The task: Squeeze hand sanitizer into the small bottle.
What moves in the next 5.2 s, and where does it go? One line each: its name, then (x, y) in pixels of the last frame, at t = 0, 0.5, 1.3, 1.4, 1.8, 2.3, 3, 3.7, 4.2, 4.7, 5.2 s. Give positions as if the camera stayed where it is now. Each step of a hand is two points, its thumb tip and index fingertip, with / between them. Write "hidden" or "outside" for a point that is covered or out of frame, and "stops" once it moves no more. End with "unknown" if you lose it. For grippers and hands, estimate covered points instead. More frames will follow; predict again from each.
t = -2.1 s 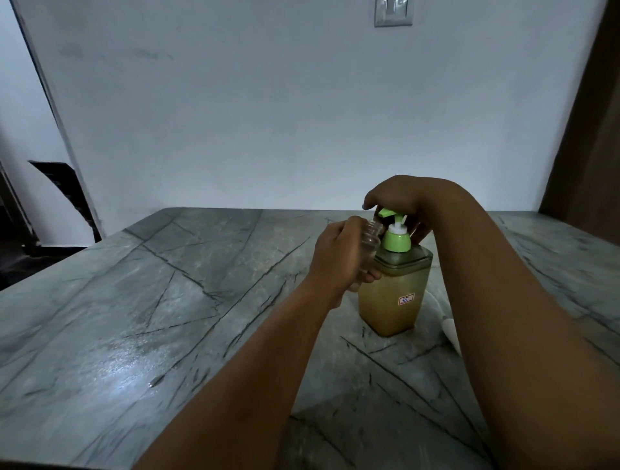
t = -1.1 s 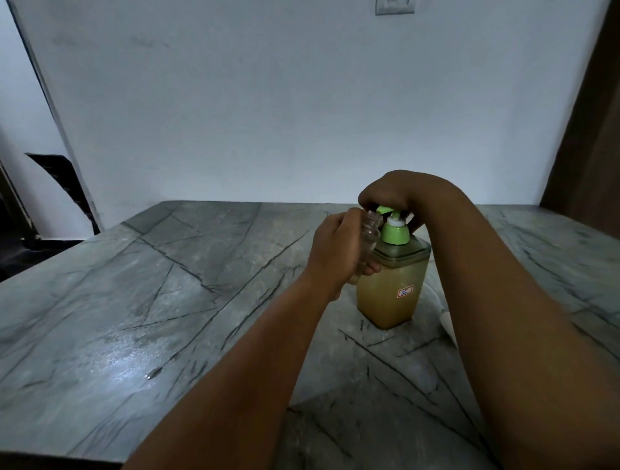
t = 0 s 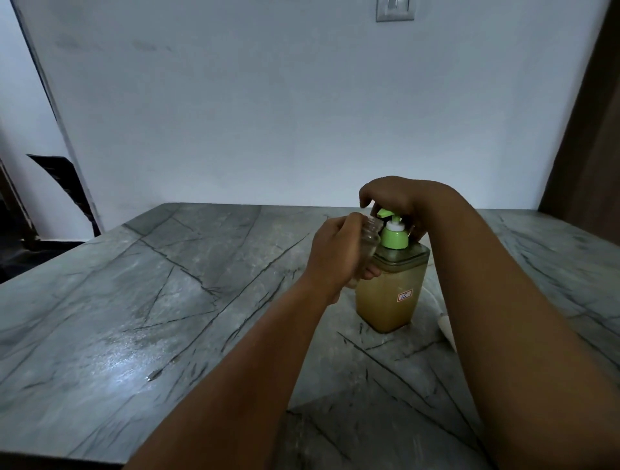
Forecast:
right hand: (366, 205)/(372, 215) (364, 215)/(371, 226) (361, 221)/(368, 231) (361, 214)/(368, 225) (365, 213)/(370, 224) (361, 201)/(370, 220) (366, 192)/(364, 222) (366, 216)/(371, 224) (359, 210)/(367, 221) (365, 194)/(367, 213) (369, 215)/(370, 222)

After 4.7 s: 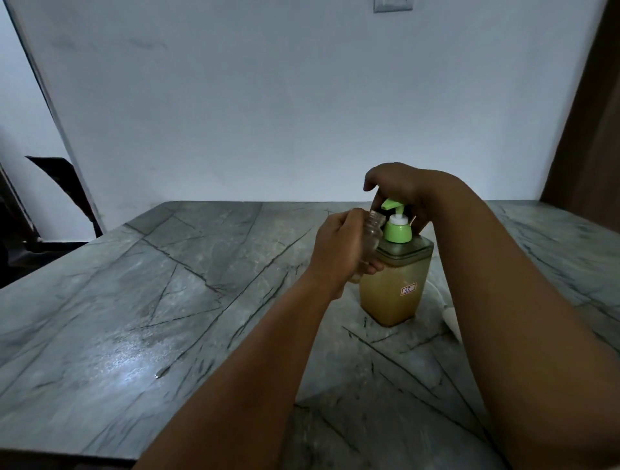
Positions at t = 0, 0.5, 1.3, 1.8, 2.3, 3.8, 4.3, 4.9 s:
right hand: (367, 188)/(369, 207) (371, 209)/(372, 216) (361, 204)/(367, 216) (364, 205)/(369, 211) (366, 188)/(368, 202) (365, 196)/(372, 216) (366, 202)/(371, 212) (364, 209)/(367, 218)

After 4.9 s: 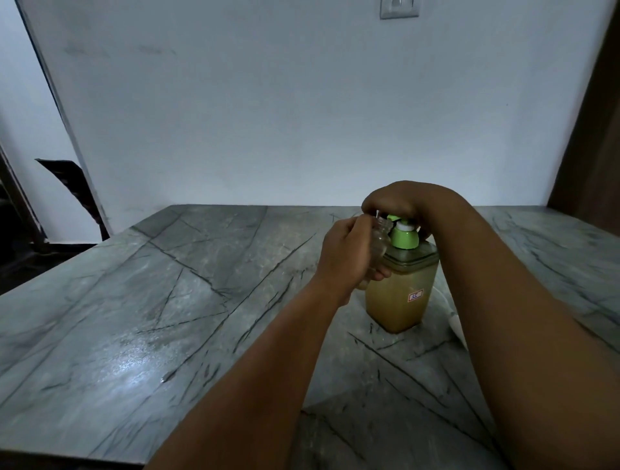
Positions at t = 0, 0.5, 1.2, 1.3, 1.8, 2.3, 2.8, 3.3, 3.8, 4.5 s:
small clear bottle with red and white label: (375, 248) (375, 249) (376, 249) (376, 249) (377, 250) (378, 251) (362, 239) (318, 231) (281, 246) (278, 251)
left hand: (367, 217)/(387, 231) (367, 218)/(389, 234) (367, 219)/(387, 232) (366, 219)/(388, 233) (366, 217)/(388, 232) (366, 218)/(389, 236) (349, 206)/(380, 227) (317, 225)/(321, 224) (290, 238)/(290, 237) (287, 250)/(282, 244)
right hand: (370, 215)/(374, 224) (371, 213)/(378, 221) (365, 212)/(369, 220) (367, 214)/(373, 224) (366, 209)/(376, 219) (364, 202)/(366, 219) (366, 203)/(373, 222) (363, 204)/(365, 227) stops

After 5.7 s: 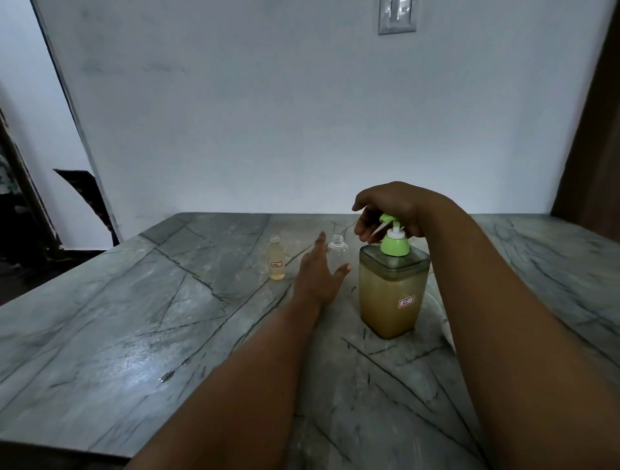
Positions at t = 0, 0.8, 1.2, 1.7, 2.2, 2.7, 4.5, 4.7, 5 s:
small clear plastic bottle: (337, 256) (341, 245) (353, 261) (359, 262) (362, 262) (361, 260) (354, 257) stops
left hand: (349, 265)/(319, 230) (373, 237)/(371, 232) (377, 247)/(375, 246) (381, 246)/(380, 250) (384, 243)/(380, 248) (382, 240)/(379, 249) (373, 236)/(375, 246) stops
right hand: (354, 211)/(358, 236) (355, 209)/(361, 231) (366, 207)/(368, 226) (378, 226)/(377, 229) (374, 214)/(375, 224) (375, 206)/(376, 206) (366, 214)/(369, 219) (374, 220)/(373, 222) (372, 201)/(381, 222)

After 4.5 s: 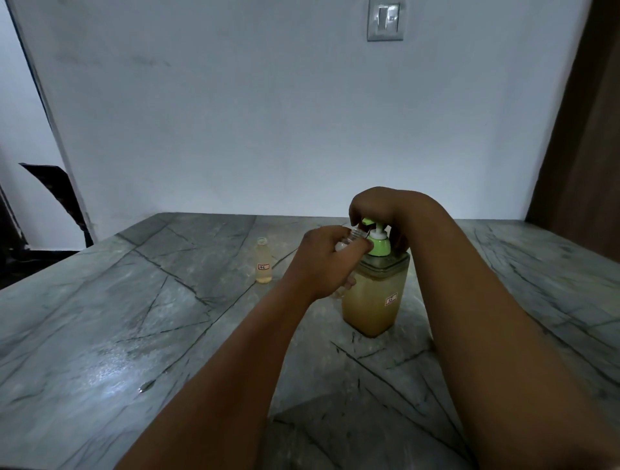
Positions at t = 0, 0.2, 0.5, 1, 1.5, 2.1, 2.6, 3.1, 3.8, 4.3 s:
right hand: (357, 217)/(361, 221) (364, 222)/(365, 225) (364, 204)/(371, 225) (360, 223)/(366, 228) (355, 218)/(359, 229) (349, 214)/(354, 225) (356, 224)/(360, 227) (352, 219)/(352, 219) (355, 208)/(350, 227) (362, 223)/(360, 215)

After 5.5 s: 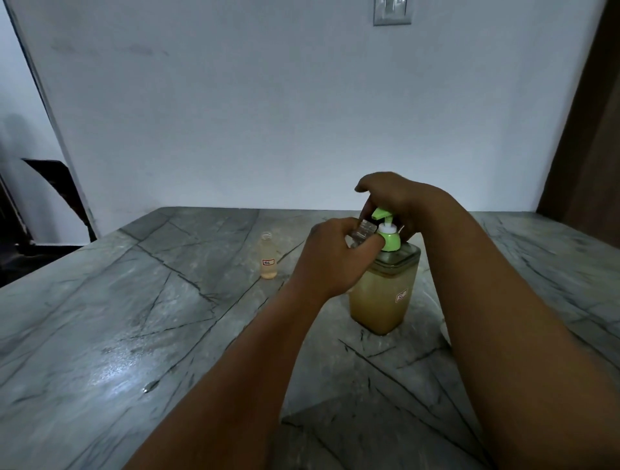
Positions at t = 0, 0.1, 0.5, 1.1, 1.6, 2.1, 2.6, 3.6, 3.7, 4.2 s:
right hand: (357, 189)/(355, 219) (354, 190)/(358, 226) (357, 213)/(357, 224) (354, 214)/(357, 221) (352, 197)/(361, 218) (360, 199)/(360, 219) (361, 208)/(366, 219) (366, 213)/(364, 214) (366, 216)/(367, 218) (356, 207)/(360, 220)

